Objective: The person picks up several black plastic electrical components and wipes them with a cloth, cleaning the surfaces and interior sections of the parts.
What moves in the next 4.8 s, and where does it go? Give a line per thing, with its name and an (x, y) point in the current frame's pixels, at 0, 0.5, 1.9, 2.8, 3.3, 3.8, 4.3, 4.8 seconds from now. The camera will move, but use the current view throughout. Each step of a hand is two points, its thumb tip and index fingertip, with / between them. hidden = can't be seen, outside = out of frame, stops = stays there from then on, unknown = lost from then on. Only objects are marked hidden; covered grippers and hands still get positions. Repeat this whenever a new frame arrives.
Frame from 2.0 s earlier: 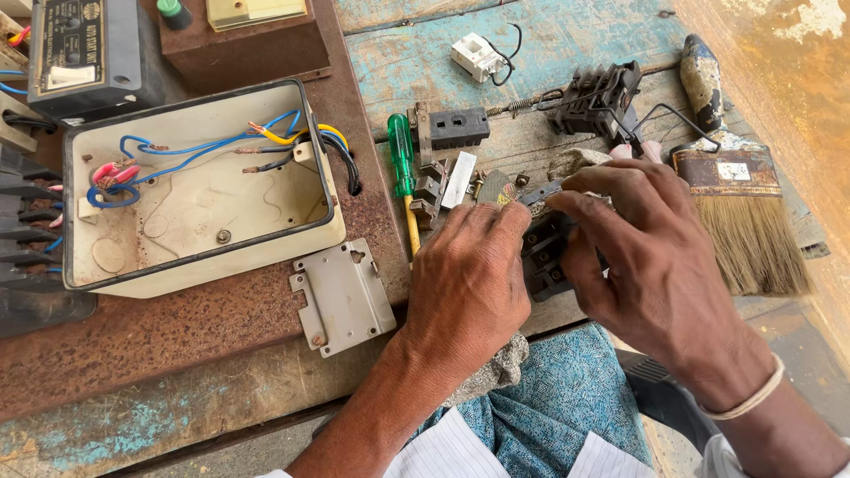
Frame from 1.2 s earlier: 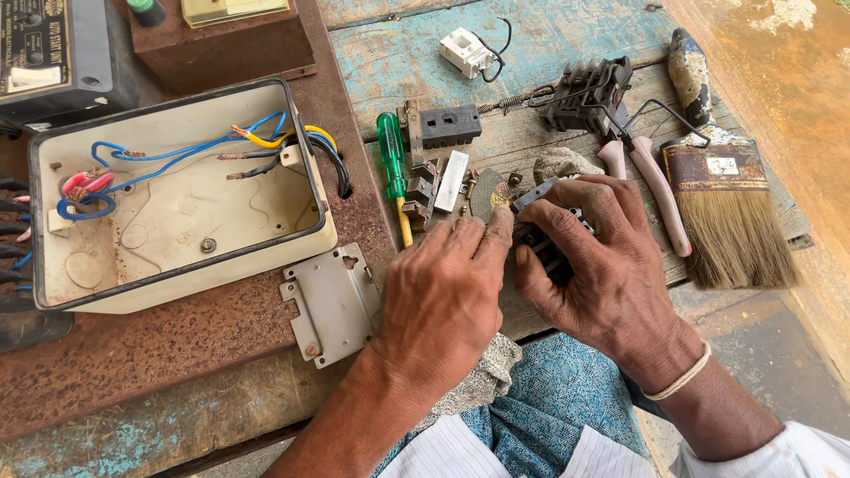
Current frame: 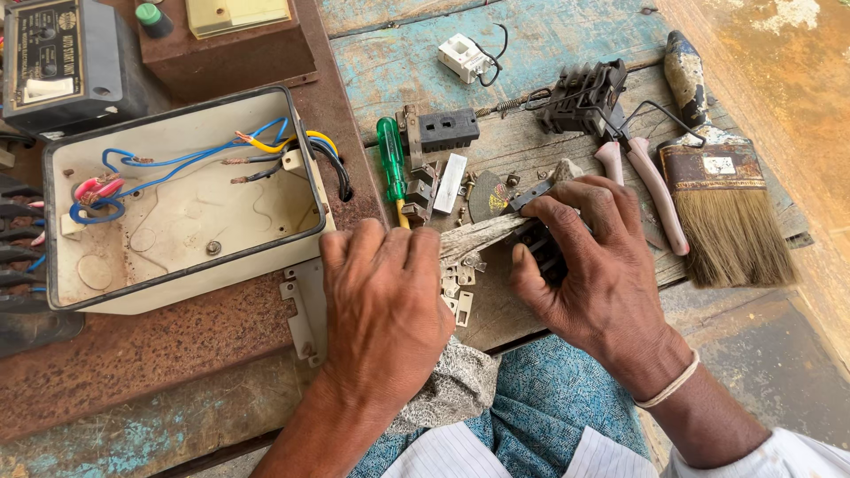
black plastic contactor housing: (549, 242) (549, 242) (531, 230) (527, 230) (530, 232) (526, 235) (523, 223) (531, 208)
grey speckled cloth rag: (452, 358) (476, 351) (584, 264) (579, 269) (590, 258) (574, 272) (566, 275) (543, 297)
left hand: (420, 264)/(427, 256) (477, 189)/(472, 181) (571, 285)/(480, 161) (562, 294)/(478, 166) (571, 294)/(504, 178) (562, 297)/(505, 179) (573, 282)/(501, 180) (574, 295)/(497, 184)
right hand: (519, 250)/(532, 204) (509, 262)/(568, 174) (584, 186)/(594, 163) (586, 207)/(579, 171) (647, 189)/(619, 173) (575, 217)/(560, 178) (535, 218)/(550, 187) (542, 290)/(525, 260)

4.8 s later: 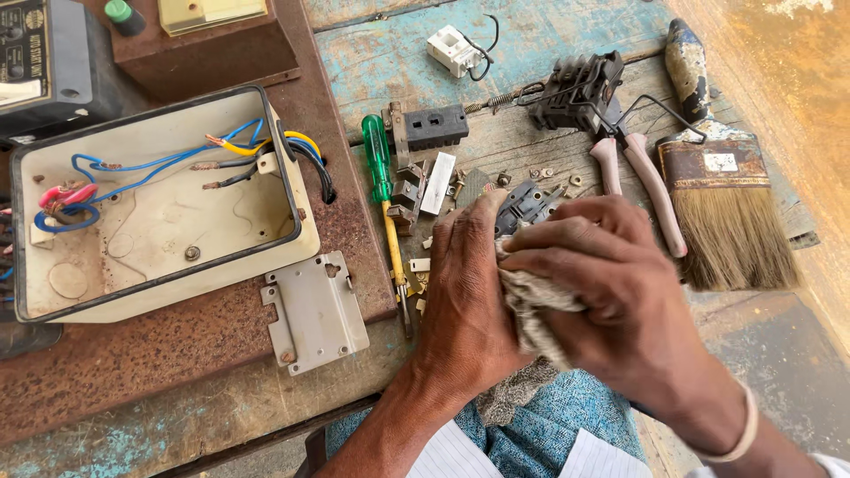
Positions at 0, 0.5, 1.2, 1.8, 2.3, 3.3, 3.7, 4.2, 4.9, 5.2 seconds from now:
black plastic contactor housing: (526, 212) (524, 218) (528, 223) (533, 232) (531, 231) (533, 239) stops
grey speckled cloth rag: (537, 308) (533, 327) (543, 313) (571, 311) (541, 321) (589, 296) (591, 308) (582, 309) (597, 289) (601, 301)
left hand: (570, 304)/(490, 187) (569, 305)/(491, 187) (575, 308)/(497, 191) (557, 298)/(495, 184) (553, 300)/(497, 186) (575, 301)/(494, 186) (564, 304)/(496, 188) (563, 296)/(492, 193) (555, 298)/(494, 188) (571, 302)/(494, 189)
right hand: (535, 299)/(518, 268) (543, 306)/(519, 253) (570, 299)/(535, 247) (598, 313)/(580, 294) (556, 310)/(530, 287) (604, 254)/(604, 214) (625, 262)/(570, 221) (569, 275)/(548, 244) (647, 244)/(612, 205) (608, 260)/(591, 215)

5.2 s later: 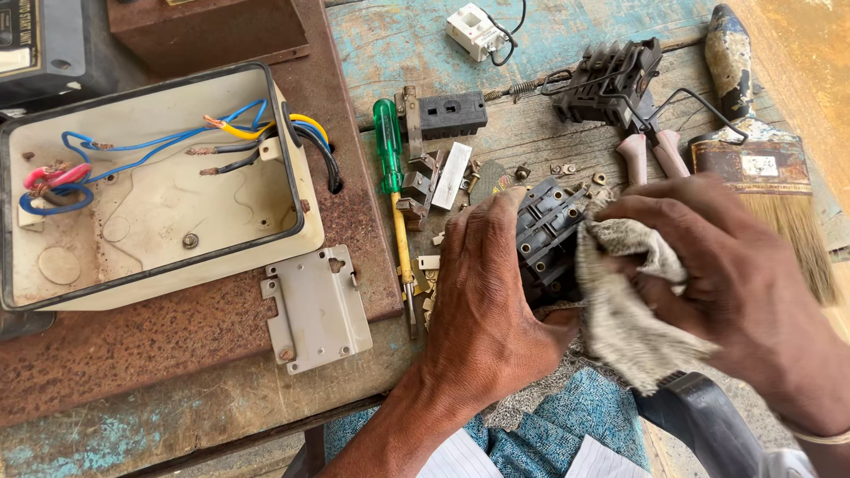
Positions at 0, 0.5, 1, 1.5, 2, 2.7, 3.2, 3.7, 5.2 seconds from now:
black plastic contactor housing: (550, 239) (554, 241) (546, 240) (534, 214) (529, 213) (510, 220) (511, 217) hidden (580, 245)
grey speckled cloth rag: (624, 308) (617, 288) (601, 290) (554, 319) (573, 301) (570, 295) (565, 300) (540, 312) (588, 355)
left hand: (592, 309)/(517, 186) (575, 316)/(521, 184) (581, 310)/(518, 187) (567, 313)/(515, 189) (592, 312)/(516, 189) (589, 305)/(489, 175) (581, 299)/(496, 180) (544, 297)/(491, 177) (583, 290)/(613, 189)
right hand: (633, 264)/(618, 216) (669, 236)/(615, 201) (623, 227)/(598, 201) (568, 287)/(529, 255) (547, 235)/(526, 215) (535, 220)/(522, 206) (540, 224)/(532, 200) (541, 254)/(517, 218) (608, 269)/(631, 259)

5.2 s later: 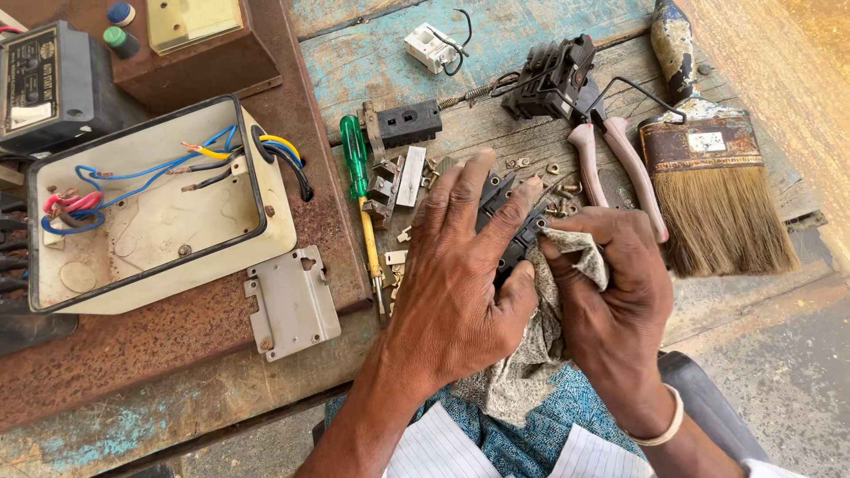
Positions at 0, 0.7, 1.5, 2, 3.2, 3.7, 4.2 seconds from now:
black plastic contactor housing: (515, 228) (502, 217) (504, 227) (531, 293) (504, 236) (508, 239) (476, 234)
grey speckled cloth rag: (534, 332) (522, 322) (572, 330) (594, 362) (541, 308) (529, 313) (532, 294)
left hand: (526, 271)/(535, 173) (504, 289)/(534, 177) (530, 277)/(536, 185) (518, 244)/(539, 233) (484, 182)/(491, 214) (483, 184)/(502, 204) (484, 271)/(478, 187)
right hand: (548, 249)/(567, 237) (534, 257)/(547, 261) (667, 291)/(651, 267) (630, 281)/(629, 268) (534, 233)/(558, 247) (538, 238)/(569, 224) (512, 159)/(537, 159)

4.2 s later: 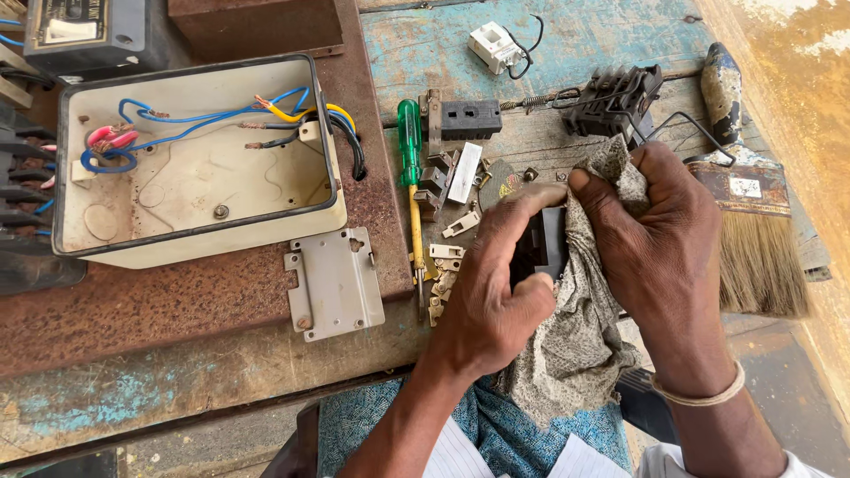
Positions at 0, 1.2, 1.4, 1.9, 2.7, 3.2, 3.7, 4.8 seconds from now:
black plastic contactor housing: (542, 246) (558, 255) (559, 219) (570, 232) (544, 266) (565, 257) (574, 270) (592, 266)
grey speckled cloth rag: (578, 312) (583, 315) (544, 316) (534, 328) (573, 306) (587, 325) (643, 309) (612, 313)
left hand: (545, 283)/(553, 200) (564, 288)/(550, 218) (585, 282)/(557, 224) (584, 284)/(544, 225) (562, 278)/(548, 220) (563, 278)/(554, 213) (559, 309)/(586, 213) (612, 259)/(602, 220)
right hand: (580, 178)/(602, 183) (571, 253)/(609, 213) (526, 278)/(573, 267) (518, 296)/(538, 271) (544, 259)/(603, 258) (618, 251)/(621, 256) (738, 257)/(686, 262) (624, 250)/(618, 219)

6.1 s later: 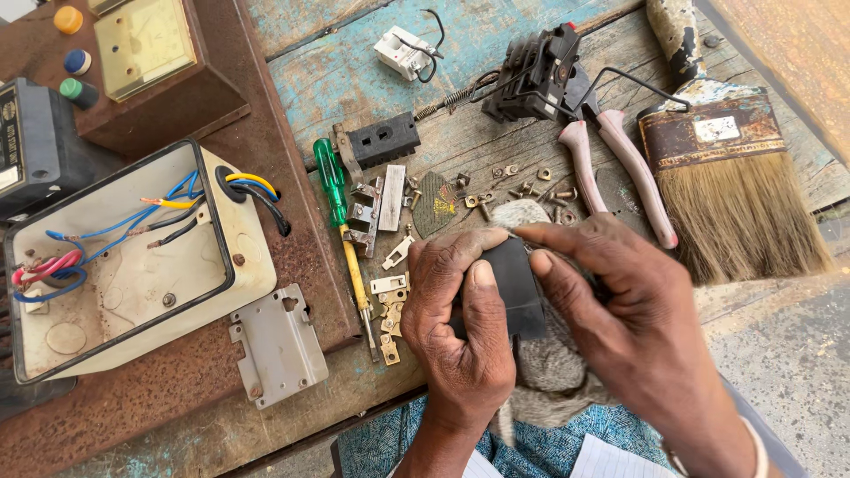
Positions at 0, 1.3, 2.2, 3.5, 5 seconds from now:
black plastic contactor housing: (510, 289) (515, 292) (544, 278) (507, 284) (480, 300)
grey speckled cloth rag: (547, 356) (582, 348) (600, 348) (514, 363) (508, 356)
left hand: (480, 262)/(498, 231) (484, 260)/(506, 235) (571, 343)/(568, 206) (531, 327)/(468, 251) (506, 321)/(454, 249)
right hand: (542, 272)/(528, 241) (638, 287)/(634, 250) (645, 283)/(622, 270) (527, 340)/(510, 295) (498, 264)/(491, 243)

